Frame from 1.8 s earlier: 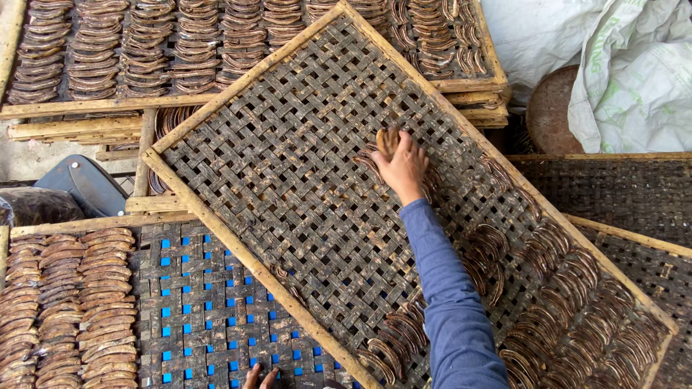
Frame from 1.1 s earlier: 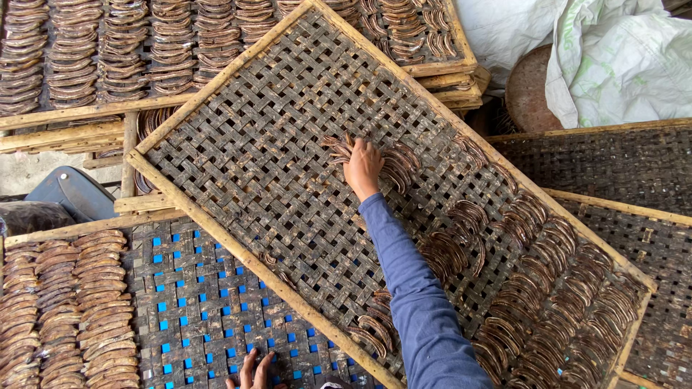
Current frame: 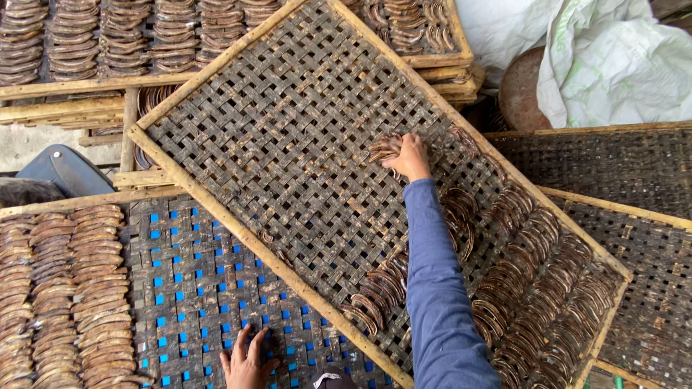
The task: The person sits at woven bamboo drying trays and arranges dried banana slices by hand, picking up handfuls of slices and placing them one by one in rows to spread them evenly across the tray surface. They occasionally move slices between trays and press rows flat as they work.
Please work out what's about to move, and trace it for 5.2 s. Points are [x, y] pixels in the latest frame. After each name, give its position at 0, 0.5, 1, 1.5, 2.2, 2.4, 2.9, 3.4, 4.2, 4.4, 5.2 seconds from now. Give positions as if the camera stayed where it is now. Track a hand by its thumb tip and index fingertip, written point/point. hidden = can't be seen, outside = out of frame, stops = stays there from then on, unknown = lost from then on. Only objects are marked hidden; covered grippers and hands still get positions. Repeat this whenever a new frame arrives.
bunch of dried banana slices: [387, 149] [385, 149] [379, 153] [357, 198] outside outside [81, 373] outside stops
curved dried banana slice: hidden hidden hidden hidden [171, 362] [191, 341] [229, 303] [181, 363] [185, 368] hidden hidden
left hand: [277, 361]/[262, 329] [277, 359]/[264, 326] [279, 357]/[266, 322] [285, 341]/[273, 319] [95, 384]/[125, 366] [76, 378]/[109, 361] [137, 354]/[93, 333] [170, 378]/[168, 357] [163, 369]/[165, 361] [126, 364]/[125, 357] outside
right hand: [381, 163]/[405, 135] [382, 162]/[402, 131] [383, 159]/[394, 145] [356, 193]/[362, 174] outside [154, 335]/[150, 324] [246, 313]/[234, 305] [213, 348]/[215, 344] [211, 337]/[207, 334] [187, 343]/[184, 336] [214, 338]/[213, 332]

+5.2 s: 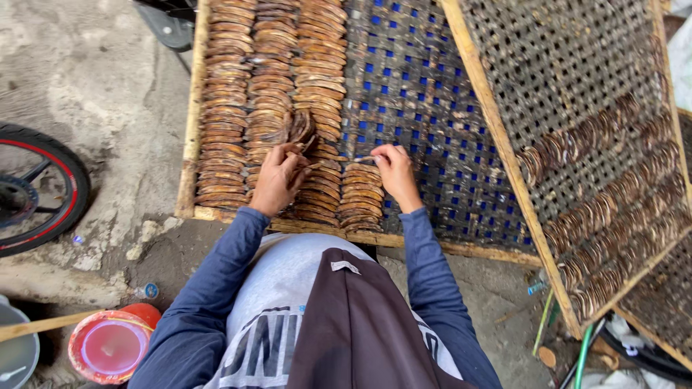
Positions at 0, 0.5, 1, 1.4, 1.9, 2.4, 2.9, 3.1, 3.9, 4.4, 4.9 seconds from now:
thin dried banana slice: hidden [327, 159] [363, 163] hidden hidden hidden hidden hidden hidden hidden hidden
golden dried banana slice: hidden [292, 161] [329, 157] [369, 157] [366, 156] [361, 159] [364, 158] [364, 158] hidden hidden hidden
dried banana slice: hidden hidden hidden hidden hidden hidden hidden [284, 160] [365, 151] hidden hidden
left hand: [306, 171]/[302, 164] [285, 153]/[292, 149] [321, 164]/[327, 159] [358, 163]/[358, 152] [362, 150]/[359, 146] [340, 156]/[342, 155] [274, 149]/[270, 136] [271, 171]/[271, 159] [348, 151]/[349, 145] [354, 148]/[354, 143] [343, 154]/[342, 151]
right hand: [377, 156]/[376, 152] [340, 151]/[340, 146] [379, 161]/[373, 160] [385, 155]/[384, 146] [378, 158]/[377, 153] [378, 160]/[377, 159] [326, 165]/[323, 159] [297, 171]/[295, 156] [379, 150]/[376, 144] [359, 153]/[363, 143] [374, 151]/[372, 143]

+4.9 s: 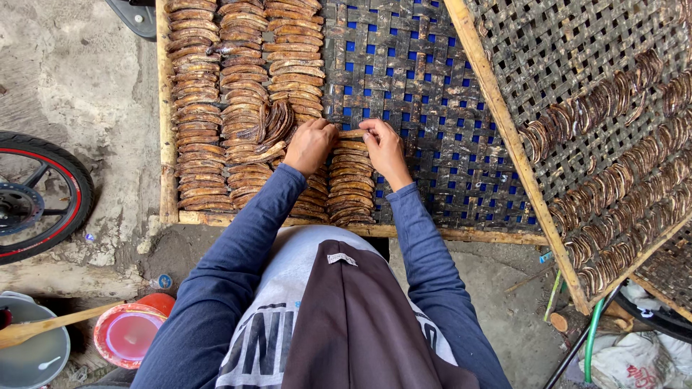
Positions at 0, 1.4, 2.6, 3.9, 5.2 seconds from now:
left hand: [333, 139]/[332, 135] [316, 134]/[310, 129] [339, 123]/[344, 111] [266, 147]/[264, 137] [325, 117]/[330, 112]
right hand: [365, 134]/[363, 125] [335, 126]/[335, 115] [370, 132]/[372, 125] [304, 136]/[291, 125] [370, 115]/[370, 112]

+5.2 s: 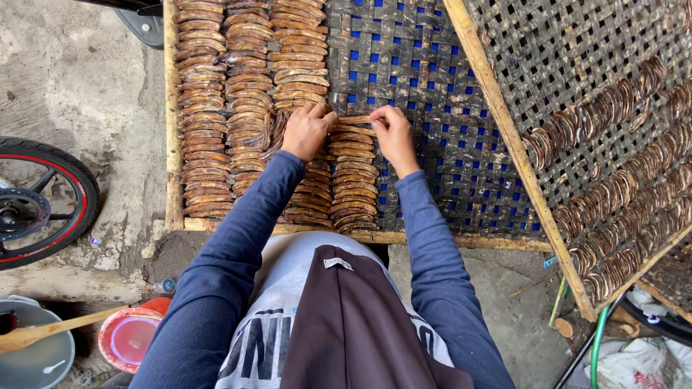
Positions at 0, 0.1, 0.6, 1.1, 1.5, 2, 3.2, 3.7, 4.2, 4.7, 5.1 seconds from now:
dried banana slice: hidden hidden hidden hidden [322, 108] [351, 116] [356, 112] hidden hidden hidden hidden
dried banana slice: hidden hidden hidden hidden hidden hidden hidden [249, 109] [346, 106] stops
left hand: [329, 123]/[333, 118] [329, 124]/[333, 119] [334, 128]/[331, 114] [271, 119]/[269, 113] [310, 111]/[313, 105] [336, 114]/[334, 113] [274, 136]/[270, 120] [265, 112]/[256, 112] [333, 112]/[329, 101] [328, 114]/[319, 95] [329, 102]/[328, 96]
right hand: [373, 121]/[374, 118] [373, 124]/[373, 122] [393, 122]/[389, 123] [295, 124]/[293, 110] [335, 110]/[331, 102] [368, 116]/[369, 114] [291, 127]/[287, 115] [321, 108]/[322, 108] [364, 107]/[361, 104] [367, 101]/[367, 99] [355, 87]/[359, 83]

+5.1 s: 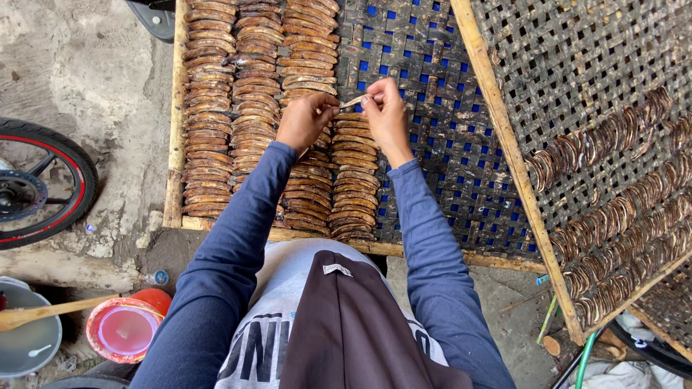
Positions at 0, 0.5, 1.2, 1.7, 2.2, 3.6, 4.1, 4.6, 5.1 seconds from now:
bunch of dried banana slices: [282, 146] [282, 146] [288, 149] [273, 158] hidden [284, 142] [300, 141] stops
dried banana slice: hidden hidden hidden [287, 145] [335, 119] [355, 99] [355, 99] hidden hidden
dried banana slice: hidden hidden hidden hidden hidden hidden [301, 118] [348, 95] [351, 95]
left hand: [336, 111]/[335, 105] [335, 114]/[339, 108] [277, 152]/[270, 139] [284, 157]/[279, 146] [323, 127]/[322, 118] [276, 145]/[272, 138] [297, 129]/[293, 116] [329, 97]/[330, 93] [308, 103]/[304, 96]
right hand: [363, 98]/[367, 95] [379, 114]/[379, 113] [317, 137]/[298, 127] [298, 142]/[295, 137] [349, 117]/[349, 111] [303, 129]/[290, 124] [316, 118]/[311, 114] [366, 89]/[366, 86] [372, 93]/[371, 86]

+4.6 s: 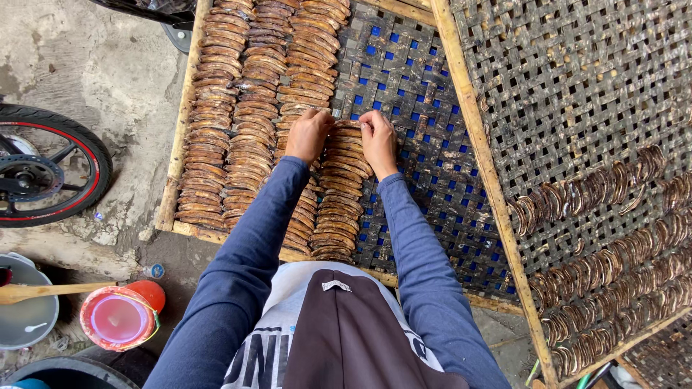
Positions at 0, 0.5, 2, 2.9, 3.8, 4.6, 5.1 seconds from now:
bunch of dried banana slices: [280, 174] [280, 174] [280, 174] [266, 177] hidden hidden hidden
dried banana slice: hidden hidden hidden hidden [312, 123] [345, 102] [350, 104]
left hand: [328, 124]/[330, 121] [307, 128]/[304, 122] [336, 112]/[335, 108] [285, 180]/[278, 164] [319, 132]/[324, 134] [327, 86]/[328, 82] [328, 99]/[328, 94]
right hand: [363, 121]/[363, 118] [369, 125]/[368, 118] [367, 116]/[367, 114] [301, 177]/[297, 164] [333, 129]/[332, 121] [358, 107]/[361, 103] [372, 109]/[369, 101]

